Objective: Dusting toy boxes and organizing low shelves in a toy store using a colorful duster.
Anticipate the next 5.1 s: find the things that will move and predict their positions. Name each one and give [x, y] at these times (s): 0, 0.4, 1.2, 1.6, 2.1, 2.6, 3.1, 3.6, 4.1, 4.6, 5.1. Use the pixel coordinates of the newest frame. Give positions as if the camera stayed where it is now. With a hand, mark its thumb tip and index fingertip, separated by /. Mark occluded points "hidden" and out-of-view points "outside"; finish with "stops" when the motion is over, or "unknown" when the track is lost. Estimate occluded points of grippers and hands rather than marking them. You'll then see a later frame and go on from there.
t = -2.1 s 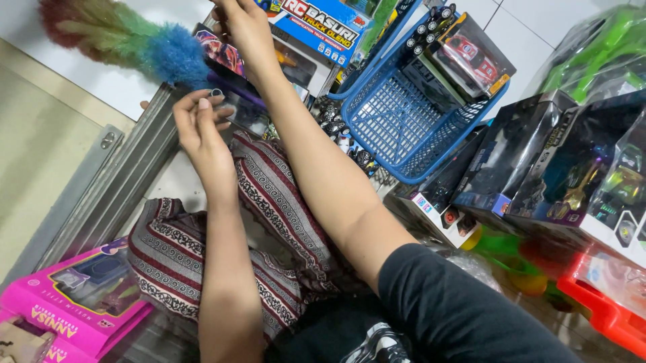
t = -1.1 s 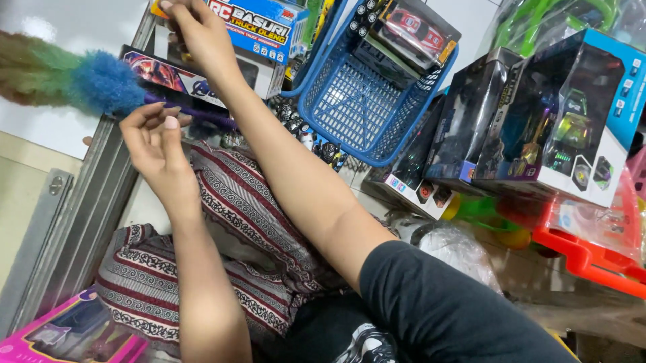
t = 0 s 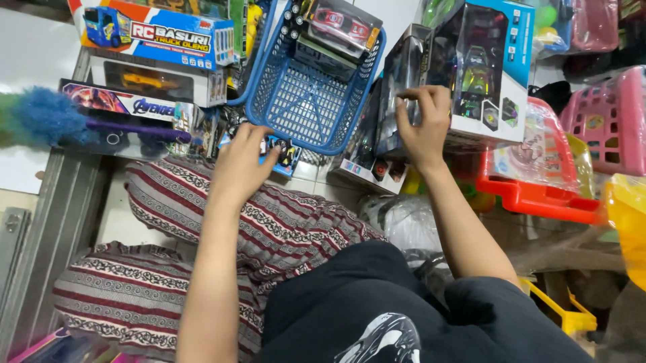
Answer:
rainbow feather duster: [28, 118] [28, 118] [28, 118] [50, 123] [80, 124] outside outside outside outside outside outside
left hand: [277, 147]/[269, 128] [272, 151]/[261, 131] [219, 179]/[197, 164] [158, 210]/[134, 200] [31, 346]/[14, 345] outside outside outside outside outside outside
right hand: [401, 103]/[407, 97] [465, 101]/[487, 102] [275, 121]/[280, 110] [159, 145]/[150, 123] [158, 135]/[156, 109] [56, 197]/[65, 181] [5, 247]/[33, 223] [15, 253]/[35, 227] [17, 242]/[41, 217] [37, 231]/[60, 206] [23, 182]/[45, 174]

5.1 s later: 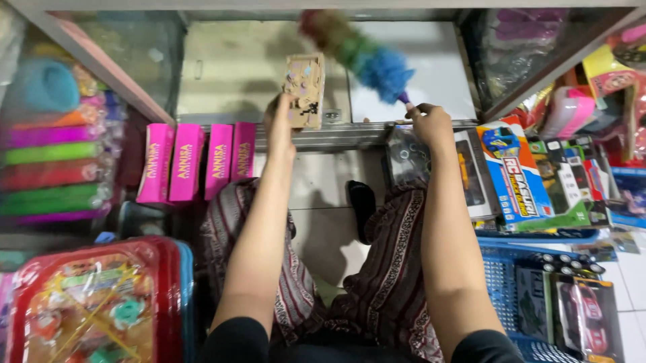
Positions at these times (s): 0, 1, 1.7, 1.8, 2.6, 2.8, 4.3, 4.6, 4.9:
rainbow feather duster: [365, 58] [377, 55] [390, 66] [397, 73] [395, 88] stops
phone in beige decorated case: [304, 91] [357, 102] [364, 88] stops
pair of pink Annisa doll boxes: [231, 156] [231, 156] [231, 156] [231, 156] [249, 146] [254, 162] [269, 169] [265, 170] [271, 172]
left hand: [290, 98]/[294, 95] [358, 111]/[332, 107] [358, 117]/[347, 107] [358, 119]/[348, 109] [257, 170]/[239, 157] [236, 182]/[221, 173] [198, 192]/[185, 183] [197, 190]/[185, 182] [199, 186]/[186, 178]
right hand: [405, 111]/[408, 118] [387, 113]/[395, 120] [405, 118]/[408, 124] [412, 119]/[415, 127] [338, 126]/[340, 112] [299, 142]/[297, 131] [319, 174]/[323, 183] [308, 178]/[306, 180] [294, 186]/[308, 183]

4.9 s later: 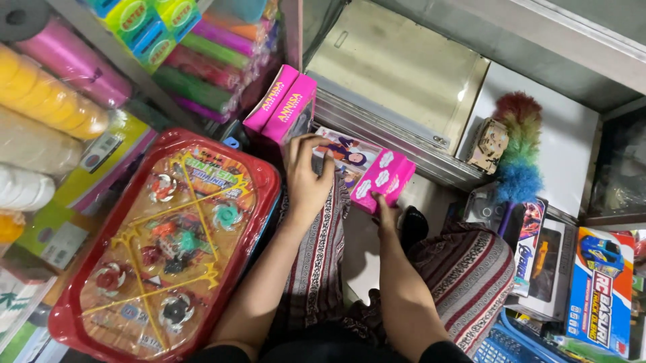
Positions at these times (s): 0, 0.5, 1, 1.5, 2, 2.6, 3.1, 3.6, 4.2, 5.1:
pair of pink Annisa doll boxes: [368, 171] [355, 144] [322, 128] [337, 114] [330, 112] [337, 122] [351, 129] [354, 129] [357, 129] [436, 132]
pair of pink Annisa doll boxes: [282, 106] [282, 106] [282, 106] [284, 92] [286, 96] [302, 96] [315, 103] [303, 111] [302, 110] [332, 106]
left hand: [328, 156]/[324, 143] [334, 161]/[328, 150] [329, 138]/[318, 122] [327, 78]/[296, 63] [321, 84]/[286, 69] [323, 95]/[302, 79] [341, 97]/[327, 77] [349, 105]/[329, 70] [343, 112]/[356, 87] [337, 111]/[354, 75]
right hand: [374, 193]/[382, 196] [353, 171]/[373, 157] [340, 165]/[338, 152] [363, 145]/[369, 113] [342, 134]/[350, 106] [349, 120]/[348, 121] [365, 119]/[371, 122] [368, 135]/[396, 113] [365, 149]/[351, 107] [440, 152]/[449, 113]

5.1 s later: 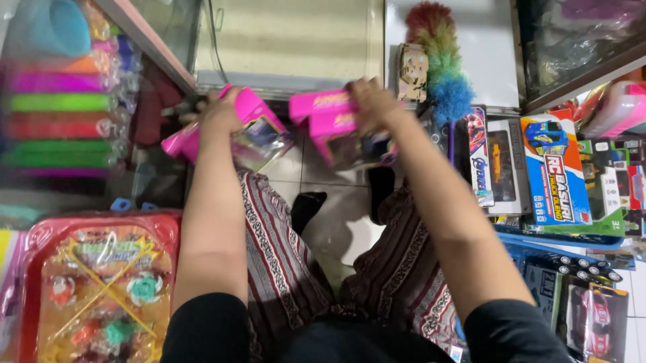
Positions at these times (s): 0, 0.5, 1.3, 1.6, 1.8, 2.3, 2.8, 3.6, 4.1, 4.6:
pair of pink Annisa doll boxes: [341, 125] [378, 128] [381, 141] stops
pair of pink Annisa doll boxes: [232, 131] [287, 128] [290, 122] stops
stack of red and blue spinning-top trays: [101, 302] [101, 302] [101, 302] [101, 302] [101, 302] [113, 322] [134, 290] [122, 292] [132, 276] [266, 185]
left hand: [237, 136]/[238, 89] [311, 116]/[324, 104] [321, 133]/[330, 89] [293, 140]/[257, 95] [226, 190]/[157, 160] outside [59, 341]/[27, 328] [30, 337]/[30, 323] [39, 349]/[41, 327] [182, 253]/[174, 202]
right hand: [361, 137]/[354, 90] [393, 145]/[397, 87] [352, 132]/[353, 82] [304, 114]/[299, 81] [248, 149]/[237, 120] [167, 213]/[184, 194] [202, 240]/[213, 229] [191, 274]/[182, 259] [209, 260]/[188, 249] [352, 183]/[298, 173]

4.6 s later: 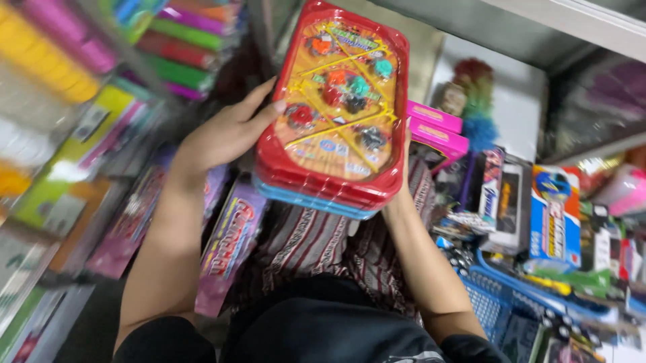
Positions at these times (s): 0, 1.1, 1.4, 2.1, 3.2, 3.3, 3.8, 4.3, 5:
stack of red and blue spinning-top trays: [338, 103] outside outside outside outside stops
left hand: [281, 108]/[275, 82] [600, 103]/[613, 65] outside [635, 89]/outside [468, 109]/[487, 66] [421, 107]/[435, 65] [260, 130]/[256, 107] [343, 129]/[342, 103] [376, 122]/[373, 97]
right hand: [406, 119]/[362, 107] outside outside outside [614, 58]/[584, 80] [540, 58]/[524, 76] [291, 167]/[283, 145] [430, 116]/[433, 108] [471, 170]/[484, 169]

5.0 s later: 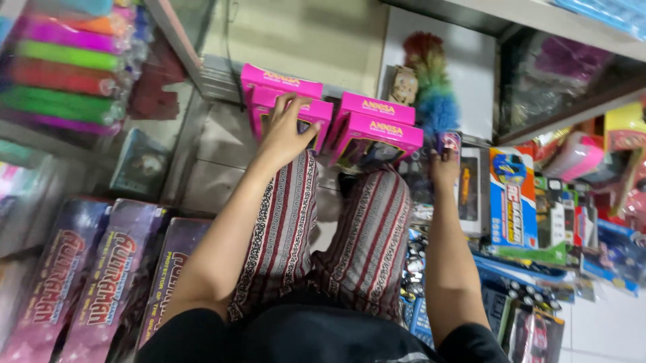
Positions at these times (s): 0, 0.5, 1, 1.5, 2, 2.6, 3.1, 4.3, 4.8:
rainbow feather duster: [434, 93] [308, 17] outside outside [255, 32] outside [266, 38] [349, 60] [349, 60]
left hand: [316, 128]/[308, 101] [209, 57]/[199, 51] [85, 41]/[84, 32] [116, 51]/[120, 49] [120, 60]/[129, 61] [130, 55]/[135, 53] [162, 50]/[167, 51] [226, 46]/[228, 49] [250, 37]/[253, 42]
right hand: [432, 150]/[445, 146] [356, 74]/[359, 67] [299, 33]/[297, 30] [338, 33]/[335, 25] [336, 53]/[333, 47] [340, 53]/[340, 45] [324, 76]/[322, 69] outside outside

